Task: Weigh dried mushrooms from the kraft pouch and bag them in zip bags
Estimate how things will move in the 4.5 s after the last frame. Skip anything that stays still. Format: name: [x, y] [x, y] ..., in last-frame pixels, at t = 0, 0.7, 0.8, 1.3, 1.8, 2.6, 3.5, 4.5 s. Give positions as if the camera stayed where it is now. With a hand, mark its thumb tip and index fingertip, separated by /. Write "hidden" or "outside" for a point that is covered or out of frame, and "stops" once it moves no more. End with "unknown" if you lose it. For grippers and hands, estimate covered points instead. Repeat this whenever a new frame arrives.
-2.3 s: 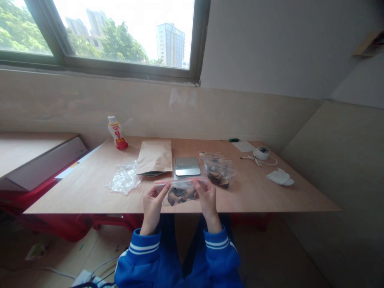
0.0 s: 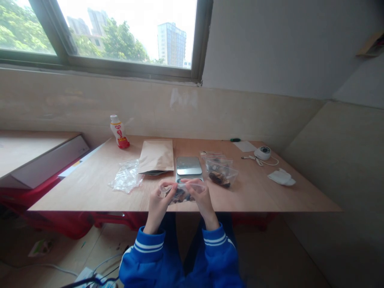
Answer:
clear zip bag of dried mushrooms: [182, 192] [182, 193] [182, 193] [180, 192] [185, 193] [222, 182] [222, 171] [222, 171]
left hand: [177, 187]/[176, 187] [181, 188]/[180, 189] [181, 188]/[180, 189] [177, 184]/[175, 184] [171, 183]/[174, 185] [176, 182]/[182, 187] [154, 165]/[157, 161] [162, 168]/[161, 163]
right hand: [186, 185]/[185, 185] [184, 186]/[183, 187] [185, 186]/[184, 187] [187, 181]/[179, 183] [204, 177]/[193, 183] [234, 168]/[239, 167] [185, 174]/[179, 168] unknown

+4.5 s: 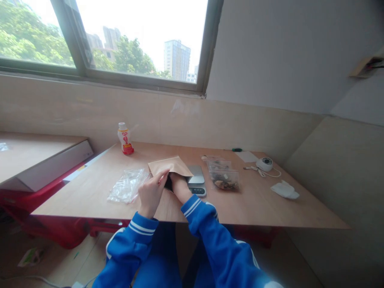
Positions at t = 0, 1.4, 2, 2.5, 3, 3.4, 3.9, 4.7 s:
handful of dark dried mushrooms: hidden hidden hidden hidden [166, 185] [177, 186] [190, 175] [191, 178]
left hand: [166, 176]/[165, 170] [161, 173]/[161, 169] [162, 177]/[164, 172] [161, 182]/[162, 176] [160, 179]/[161, 173] [159, 173]/[159, 169] [153, 174]/[154, 170] [154, 175]/[154, 170]

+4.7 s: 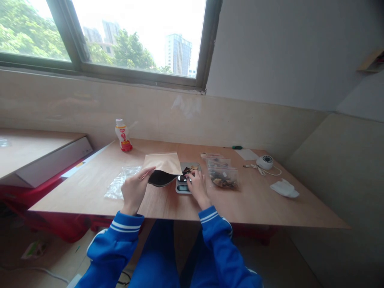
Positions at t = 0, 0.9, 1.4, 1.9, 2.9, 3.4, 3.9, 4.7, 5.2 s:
brown dried mushroom piece: hidden hidden hidden hidden [199, 176] [197, 172] [195, 168] stops
left hand: [150, 172]/[151, 168] [153, 178]/[153, 173] [156, 181]/[156, 175] [157, 181]/[157, 175] [148, 174]/[149, 170] [149, 176]/[149, 173] [150, 174]/[151, 171] [152, 174]/[153, 170] [154, 178]/[155, 174]
right hand: [188, 178]/[185, 176] [157, 181]/[154, 177] [161, 179]/[156, 173] unknown

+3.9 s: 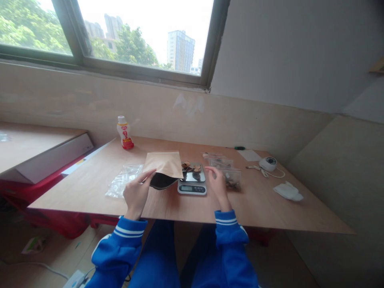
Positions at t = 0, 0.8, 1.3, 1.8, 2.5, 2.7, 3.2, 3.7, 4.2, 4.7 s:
kraft paper pouch: [163, 166] [165, 165] [165, 165] [165, 166] [165, 165] [164, 164] [159, 160] stops
small tan dried mushroom piece: hidden hidden hidden hidden hidden hidden [180, 188] [212, 180] [213, 182] [214, 184]
left hand: [153, 174]/[153, 170] [154, 173]/[155, 170] [156, 178]/[157, 174] [157, 181]/[157, 176] [153, 179]/[153, 174] [151, 176]/[152, 171] [145, 169]/[146, 166] [155, 174]/[158, 169] [183, 178]/[187, 177] [184, 177]/[185, 176]
right hand: [210, 172]/[205, 169] [208, 188]/[203, 186] [162, 189]/[158, 180] [158, 177]/[155, 170] [155, 177]/[152, 174] [158, 183]/[154, 181] [184, 191]/[179, 183] [213, 184]/[213, 178] [215, 187]/[215, 181] [215, 188]/[215, 184]

